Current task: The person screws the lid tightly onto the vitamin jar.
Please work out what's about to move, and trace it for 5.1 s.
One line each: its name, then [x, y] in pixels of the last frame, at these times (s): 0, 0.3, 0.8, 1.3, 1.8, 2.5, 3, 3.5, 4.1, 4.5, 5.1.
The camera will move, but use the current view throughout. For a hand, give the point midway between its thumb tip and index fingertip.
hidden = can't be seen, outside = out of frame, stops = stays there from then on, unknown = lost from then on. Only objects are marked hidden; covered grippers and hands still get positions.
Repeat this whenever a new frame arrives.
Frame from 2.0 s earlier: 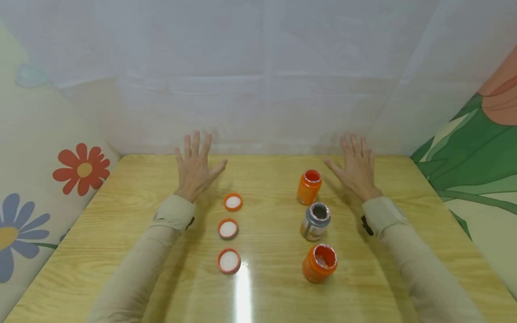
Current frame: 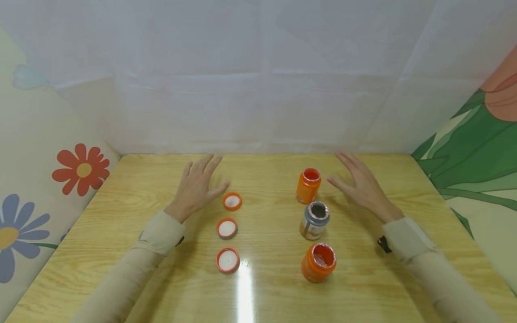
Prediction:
left hand: [225, 170] [227, 176] [228, 181] [228, 188] [227, 196] [226, 206] [226, 214] [227, 219] [228, 229] [228, 236] [227, 244]
right hand: [336, 165] [340, 170] [344, 177] [344, 186] [343, 197] [342, 211] [340, 221] [336, 231] [336, 248] [331, 259] [325, 262]

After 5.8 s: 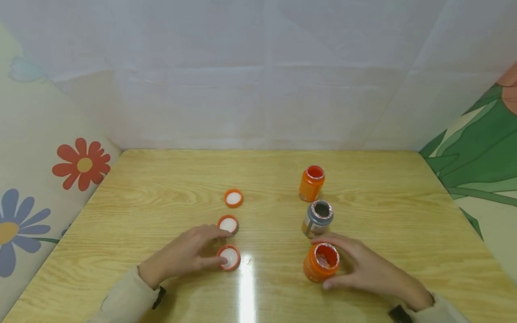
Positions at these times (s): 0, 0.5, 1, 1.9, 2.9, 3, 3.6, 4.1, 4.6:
large orange vitamin jar: [321, 263] [321, 263] [321, 263] hidden [314, 260] [313, 260] [308, 259] [303, 259] [300, 259]
large orange jar lid: [229, 257] [229, 257] [228, 257] [228, 253] [238, 246] [240, 245] [247, 244] stops
left hand: [230, 251] [232, 264] [230, 263] [230, 257] [240, 251] [241, 251] [250, 249] stops

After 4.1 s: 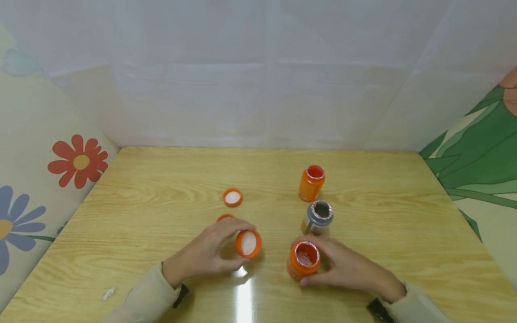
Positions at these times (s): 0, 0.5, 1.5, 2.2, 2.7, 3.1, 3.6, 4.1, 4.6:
large orange jar lid: [248, 243] [250, 245] [253, 245] [256, 246] [261, 246] [264, 247] [271, 248] [277, 248] [282, 250]
left hand: [252, 248] [253, 250] [258, 250] [261, 251] [268, 252] [270, 253] [277, 254] [284, 254] [291, 256]
right hand: [299, 268] [295, 268] [292, 266] [294, 267] [292, 266] [291, 266] [289, 264] stops

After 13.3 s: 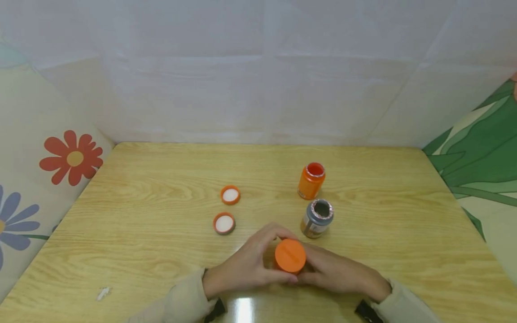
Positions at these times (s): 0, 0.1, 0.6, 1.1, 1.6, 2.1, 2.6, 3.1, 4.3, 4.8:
large orange vitamin jar: [290, 265] [290, 265] [289, 265] [280, 256] [256, 233] [231, 219] [210, 207] [191, 198] [178, 195] [177, 194]
large orange jar lid: [290, 256] [290, 256] [290, 257] [280, 247] [254, 224] [227, 208] [203, 196] [184, 187] [169, 184] [168, 183]
left hand: [300, 264] [300, 264] [300, 262] [290, 251] [263, 227] [235, 209] [209, 196] [189, 185] [171, 180] [165, 189]
right hand: [287, 266] [287, 268] [285, 266] [288, 257] [294, 259] [301, 261] [306, 259] [308, 258] [313, 255] [318, 254]

